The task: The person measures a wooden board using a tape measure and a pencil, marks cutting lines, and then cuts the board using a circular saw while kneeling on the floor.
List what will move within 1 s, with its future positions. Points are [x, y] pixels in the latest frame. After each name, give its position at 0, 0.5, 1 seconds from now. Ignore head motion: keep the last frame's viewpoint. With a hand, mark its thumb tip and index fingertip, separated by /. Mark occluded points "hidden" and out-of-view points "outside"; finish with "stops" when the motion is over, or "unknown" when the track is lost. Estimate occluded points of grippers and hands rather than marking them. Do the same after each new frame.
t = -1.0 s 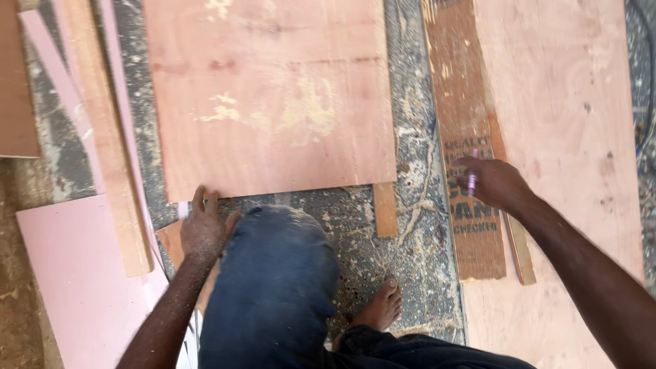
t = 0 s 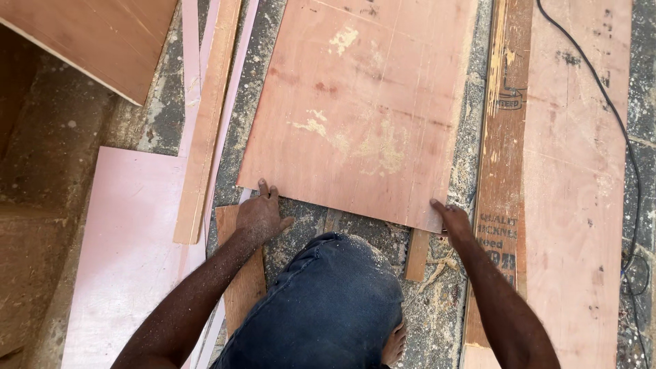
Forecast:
large pinkish plywood board with pale patches: [361, 92] [387, 89] [319, 20]
purple pencil: [451, 209] [537, 200] [403, 126]
left hand: [291, 223]/[270, 187] [290, 217]/[262, 182] [266, 200]/[235, 178]
right hand: [435, 203]/[438, 213] [494, 187]/[503, 196] [361, 116]/[393, 112]

